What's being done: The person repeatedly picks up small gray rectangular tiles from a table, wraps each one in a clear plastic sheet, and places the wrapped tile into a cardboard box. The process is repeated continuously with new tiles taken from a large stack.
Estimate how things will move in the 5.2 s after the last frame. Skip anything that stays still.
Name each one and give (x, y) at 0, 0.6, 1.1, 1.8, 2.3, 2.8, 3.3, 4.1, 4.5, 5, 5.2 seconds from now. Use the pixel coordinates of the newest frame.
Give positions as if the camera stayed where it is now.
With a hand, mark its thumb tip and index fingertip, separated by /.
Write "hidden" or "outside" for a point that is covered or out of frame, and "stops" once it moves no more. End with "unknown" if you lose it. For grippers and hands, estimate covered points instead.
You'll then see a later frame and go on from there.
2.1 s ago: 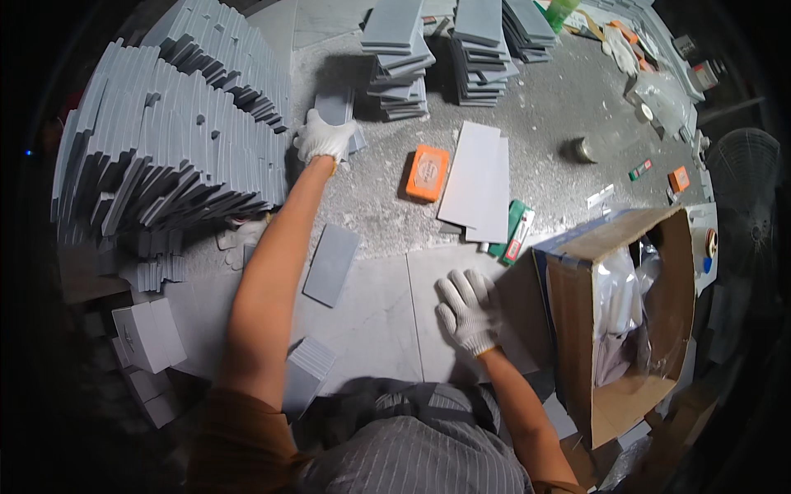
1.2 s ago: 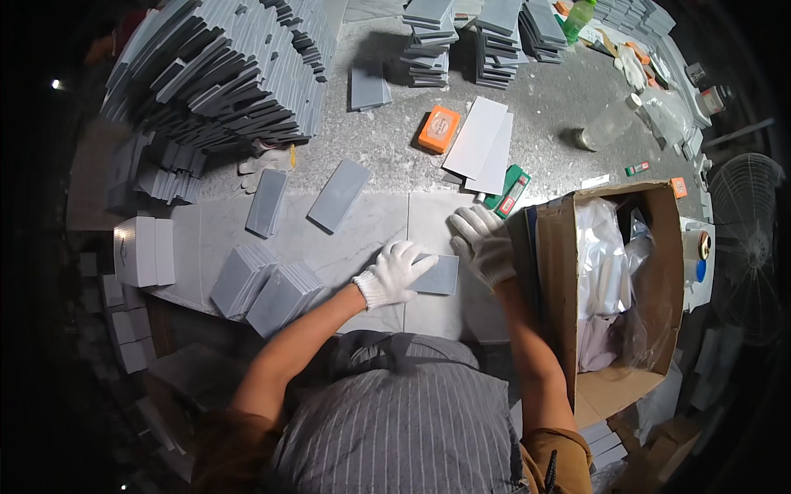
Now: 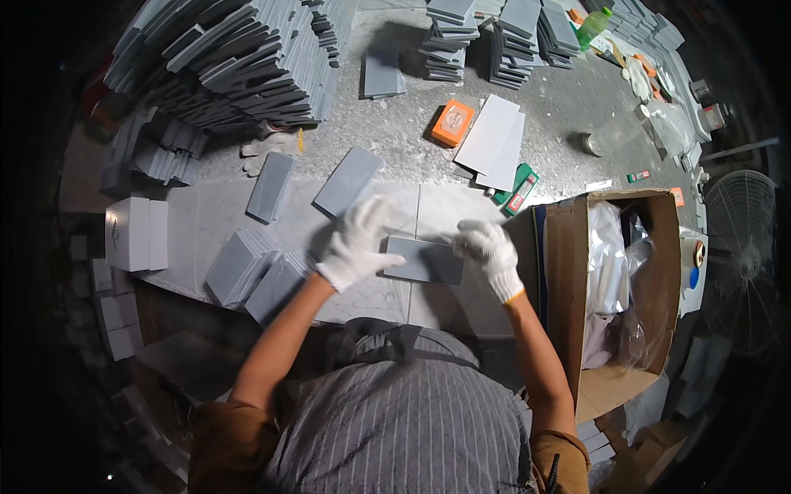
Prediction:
gray rectangular tile: (349, 182) (349, 182) (349, 182) (348, 181) (348, 186) (405, 224) (425, 263) (424, 262) (424, 262) hidden hidden
gray rectangular tile: (269, 186) (269, 186) (269, 186) (269, 186) (269, 186) (269, 186) (269, 186) (270, 184) (346, 200) (425, 262) (427, 261)
clear plastic sheet: (426, 238) (432, 263) (429, 263) (426, 264) (428, 263) (430, 266) hidden hidden hidden hidden hidden
left hand: (395, 262)/(386, 201) (417, 291)/(433, 284) (411, 288)/(431, 283) (369, 200)/(352, 170) (362, 205)/(329, 168) (396, 253)/(397, 197) (411, 281)/(428, 244) (287, 190)/(264, 164) (352, 223)/(350, 178) (424, 286)/(444, 254) (425, 284)/(445, 251)
right hand: (459, 248)/(459, 241) (458, 295)/(454, 284) (455, 288)/(451, 277) (456, 294)/(451, 279) (457, 291)/(452, 280) (455, 291)/(451, 281) (456, 297)/(457, 285) (449, 290)/(454, 275) (449, 290)/(455, 274) (460, 310)/(468, 297) (465, 334)/(468, 327)

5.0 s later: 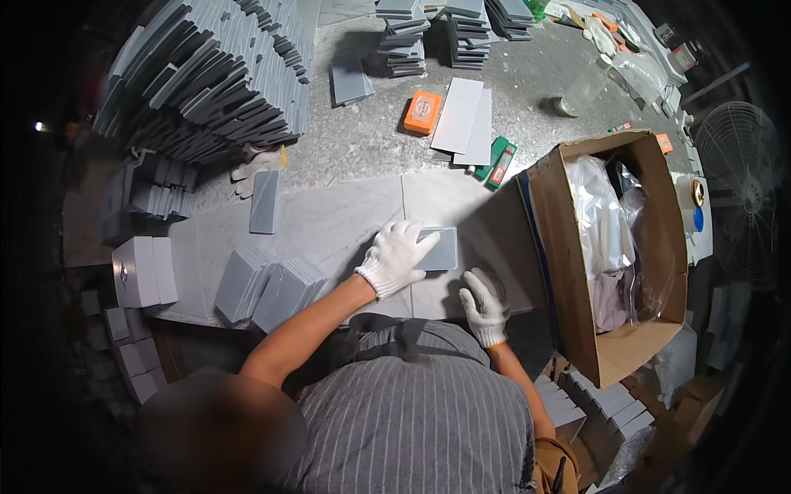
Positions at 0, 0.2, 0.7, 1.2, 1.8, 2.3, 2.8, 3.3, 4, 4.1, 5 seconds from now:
clear plastic sheet: hidden hidden (429, 326) (423, 311) (417, 288) (410, 303) (399, 297) (405, 291) (416, 293) (416, 292) (422, 232)
left hand: (422, 274)/(435, 239) (423, 272)/(436, 235) (417, 268)/(433, 223) (413, 271)/(425, 219) (396, 283)/(396, 268) (396, 304)/(391, 298) (391, 303)/(398, 292) (394, 300)/(398, 287) (401, 304)/(398, 296) (396, 298)/(391, 292) (406, 211)/(429, 216)
right hand: (463, 292)/(469, 278) (472, 316)/(475, 309) (437, 323)/(438, 320) (443, 328)/(441, 340) (443, 310)/(437, 313) (417, 302)/(419, 311) (406, 272)/(396, 225) (408, 271)/(377, 229) (441, 292)/(441, 286) (447, 296)/(450, 292) (474, 246)/(478, 219)

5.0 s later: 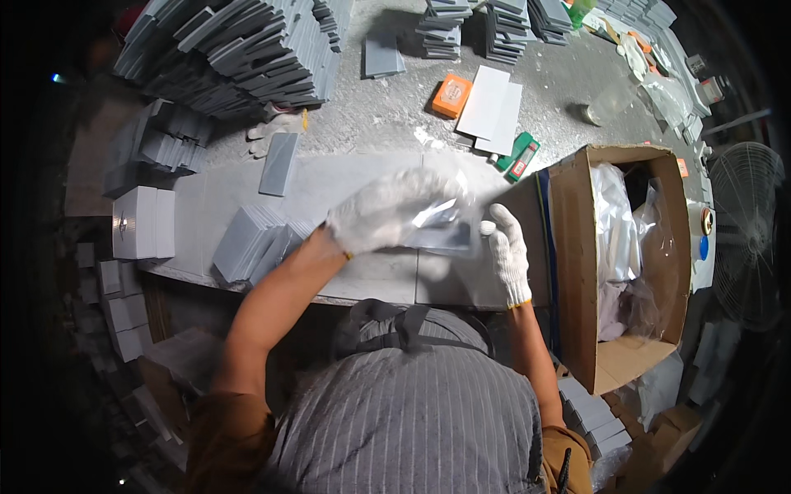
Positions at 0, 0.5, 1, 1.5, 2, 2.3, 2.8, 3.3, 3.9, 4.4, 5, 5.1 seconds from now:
gray rectangular tile: (383, 54) (383, 54) (383, 54) (383, 54) (383, 54) (383, 54) (383, 54) (383, 54) (382, 57) (380, 57) (387, 69) (392, 98)
clear plastic sheet: (441, 210) (441, 168) (423, 177) (425, 184) (425, 186) (419, 185) (414, 170) (406, 183) (421, 187) (416, 189) (419, 181) (421, 180)
left hand: (434, 182)/(455, 192) (443, 105)/(450, 112) (393, 184)/(384, 189) (398, 210)/(394, 210) (397, 206)/(391, 207) (393, 201)/(387, 197) (439, 230)/(442, 197) (440, 195)/(437, 179) (400, 68)/(376, 62) (401, 63)/(370, 59) (396, 87)/(376, 65) (395, 127)/(382, 83)
right hand: (489, 234)/(495, 209) (453, 224)/(465, 206) (459, 198)/(459, 199) (456, 197)/(456, 198) (454, 198)/(452, 198) (456, 194)/(457, 197) (458, 190)/(462, 200) (458, 193)/(458, 202) (458, 198)/(459, 210) (457, 200)/(459, 209) (455, 193)/(457, 202) (454, 193)/(458, 203)

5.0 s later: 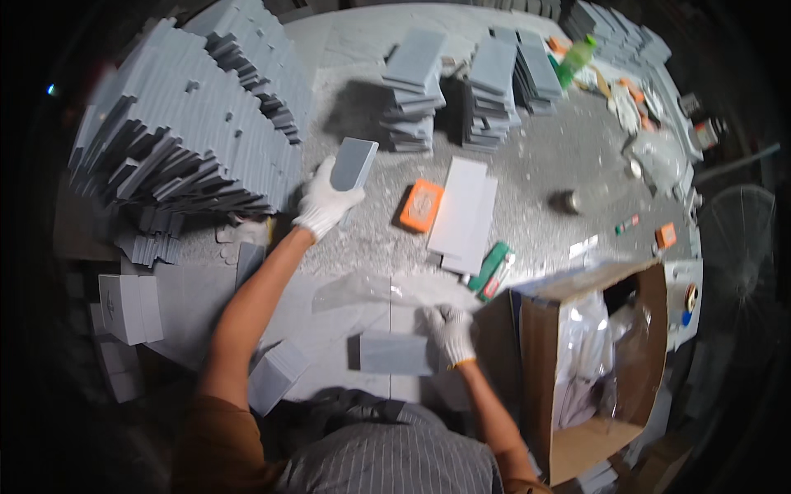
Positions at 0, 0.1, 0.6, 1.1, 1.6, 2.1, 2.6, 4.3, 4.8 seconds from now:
gray rectangular tile: (347, 174) (352, 227) (399, 357) stops
clear plastic sheet: (389, 294) (391, 293) (384, 282) (385, 280) (377, 293) (381, 295) (379, 272) (398, 383) (397, 372)
left hand: (358, 197)/(337, 166) (357, 259)/(341, 203) (391, 375)/(406, 339) (396, 375)/(408, 340) (395, 371)/(411, 336) (395, 374)/(380, 337) (388, 315)/(351, 271) (434, 383)/(451, 367) (394, 382)/(410, 372)
right hand: (426, 307)/(428, 313) (425, 306)/(429, 312) (427, 299)/(430, 311) (425, 297)/(429, 309) (428, 296)/(429, 306) (420, 293)/(423, 286) (419, 274)/(420, 260) (420, 425)/(420, 417) (417, 394)/(415, 389)

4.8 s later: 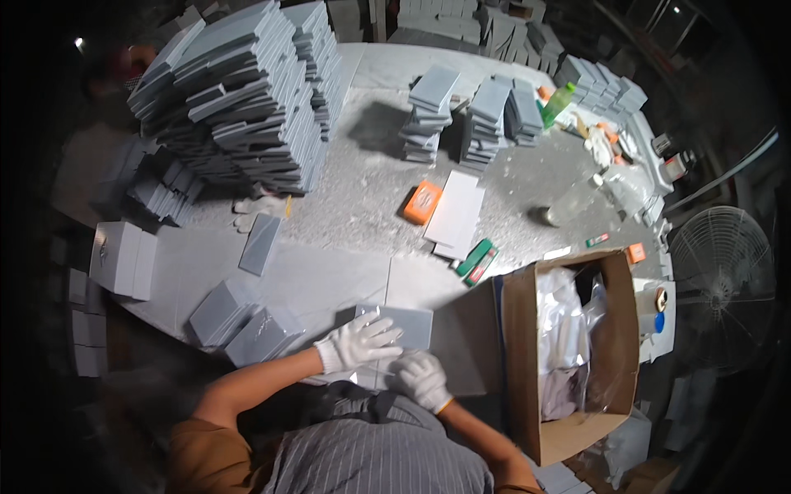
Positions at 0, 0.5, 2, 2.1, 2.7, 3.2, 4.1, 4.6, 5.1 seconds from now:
gray rectangular tile: (434, 86) (434, 86) (391, 321) stops
clear plastic sheet: (387, 350) (386, 346) (376, 363) (376, 365) (380, 366) (384, 364) (398, 309) (396, 314) (399, 316)
left hand: (384, 355)/(400, 345) (428, 162)/(421, 135) (370, 336)/(393, 300) (370, 346)/(393, 313) (379, 346)/(401, 315) (383, 346)/(405, 316) (384, 312)/(375, 293) (374, 300)/(373, 299) (373, 299)/(371, 299)
right hand: (402, 378)/(401, 372) (399, 380)/(398, 374) (394, 375)/(395, 370) (393, 375)/(396, 370) (395, 372)/(398, 368) (402, 376)/(400, 368) (431, 278)/(425, 287) (413, 327)/(417, 310) (422, 357)/(427, 351)

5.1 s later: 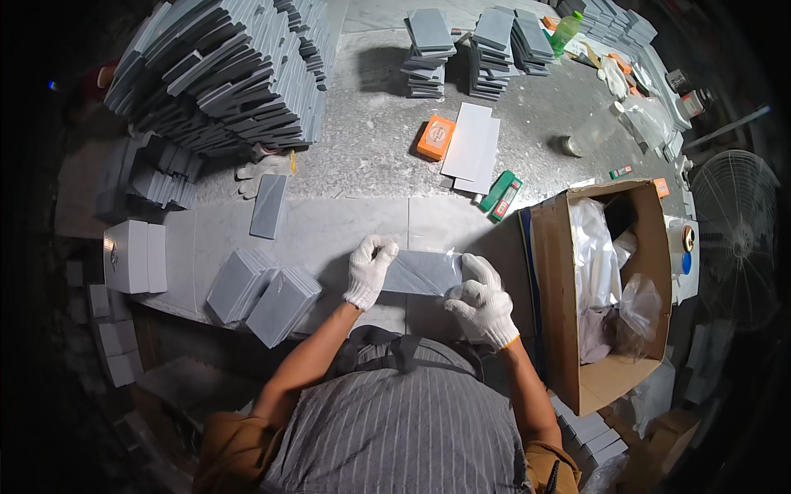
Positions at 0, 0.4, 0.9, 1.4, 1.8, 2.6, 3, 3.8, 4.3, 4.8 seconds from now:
gray rectangular tile: (429, 30) (429, 30) (429, 30) (429, 30) (429, 30) (427, 29) (426, 31) (433, 91) (419, 272) (418, 273)
clear plastic sheet: (423, 262) (422, 265) (417, 245) (418, 247) (428, 246) (415, 260) (416, 257) (421, 251) (416, 240) (417, 237)
left hand: (393, 246)/(391, 246) (391, 243)/(390, 243) (391, 245)/(389, 245) (376, 239)/(368, 225) (416, 262)/(414, 235) (447, 41)/(411, 29) (445, 41)/(409, 26) (429, 127)/(421, 76) (410, 297)/(433, 260) (409, 273)/(372, 220)
right hand: (451, 304)/(456, 296) (459, 291)/(467, 271) (447, 241)/(441, 242) (446, 231)/(441, 237) (444, 236)/(441, 243) (434, 249)/(435, 262) (432, 250)/(444, 268) (437, 238)/(430, 244) (439, 233)/(438, 244) (447, 223)/(441, 233)

